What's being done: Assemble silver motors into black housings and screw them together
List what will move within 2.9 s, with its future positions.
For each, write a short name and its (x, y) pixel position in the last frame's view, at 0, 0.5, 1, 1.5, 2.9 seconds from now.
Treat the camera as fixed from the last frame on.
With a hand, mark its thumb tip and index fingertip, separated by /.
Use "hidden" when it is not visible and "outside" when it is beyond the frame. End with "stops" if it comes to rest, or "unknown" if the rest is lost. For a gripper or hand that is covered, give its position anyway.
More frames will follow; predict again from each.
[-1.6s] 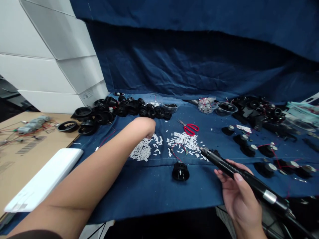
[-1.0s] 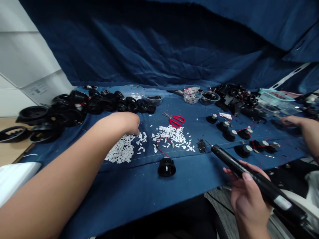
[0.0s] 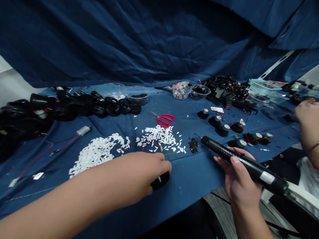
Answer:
black round housing with motor: (161, 179) (170, 171) (170, 168) hidden (169, 161)
left hand: (148, 189)/(162, 180) (165, 180)/(171, 165) (171, 177)/(178, 155) (189, 171)/(190, 154) (183, 157)/(183, 146)
right hand: (232, 157)/(235, 149) (232, 155)/(235, 148) (232, 154)/(234, 147) (242, 154)/(239, 147) (253, 161)/(244, 156)

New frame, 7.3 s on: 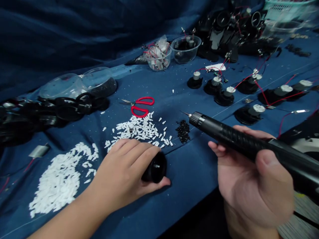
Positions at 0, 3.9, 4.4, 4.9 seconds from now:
black electric screwdriver: (252, 149) (222, 172) stops
left hand: (169, 180)/(160, 153) (170, 187)/(160, 156) stops
right hand: (261, 151)/(253, 137) (260, 177)/(234, 154) unknown

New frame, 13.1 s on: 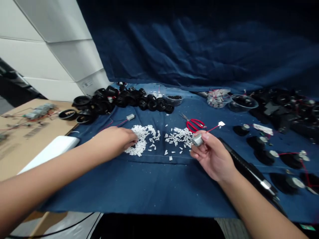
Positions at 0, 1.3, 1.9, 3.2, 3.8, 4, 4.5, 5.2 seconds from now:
silver motor with wires: (198, 140) (172, 172) (170, 171) (175, 169) (176, 174) (176, 176) (176, 180) (174, 173)
left hand: (135, 143)/(135, 146) (166, 177)/(165, 178) (164, 172)/(163, 177) (163, 163)/(165, 167) (169, 180)/(175, 175) (170, 184)/(173, 178) (172, 187)/(167, 186) (169, 190)/(164, 183)
right hand: (203, 134)/(198, 137) (172, 178)/(172, 170) (170, 178)/(167, 169) (166, 178)/(172, 169) (173, 179)/(179, 176) (173, 179)/(177, 176) (170, 184)/(172, 181) (166, 181)/(171, 183)

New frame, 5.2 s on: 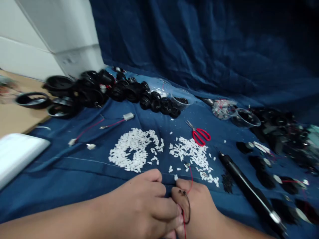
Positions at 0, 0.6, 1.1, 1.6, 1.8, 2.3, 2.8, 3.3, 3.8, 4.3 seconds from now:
silver motor with wires: (183, 197) (183, 190) (206, 165) (203, 167) (203, 171) (199, 179) (195, 182) (194, 187) (191, 186) hidden
black round housing: hidden hidden (146, 94) (181, 158) (183, 163) (184, 169) (181, 174) (184, 183) (184, 185) (187, 201)
left hand: (184, 232)/(176, 218) (175, 149)/(170, 143) (158, 101)/(157, 89) (191, 157)/(183, 143) (194, 168)/(188, 150) (183, 157)/(187, 159) (181, 155)/(184, 160) (182, 163)/(188, 168) (176, 160)/(195, 172) unknown
right hand: (172, 207)/(177, 209) (169, 192)/(178, 192) (211, 168)/(196, 155) (204, 176)/(202, 163) (203, 177)/(205, 166) (199, 186)/(204, 173) (197, 191)/(202, 184) (197, 199)/(198, 192) (191, 196)/(195, 187) (215, 202)/(199, 167)

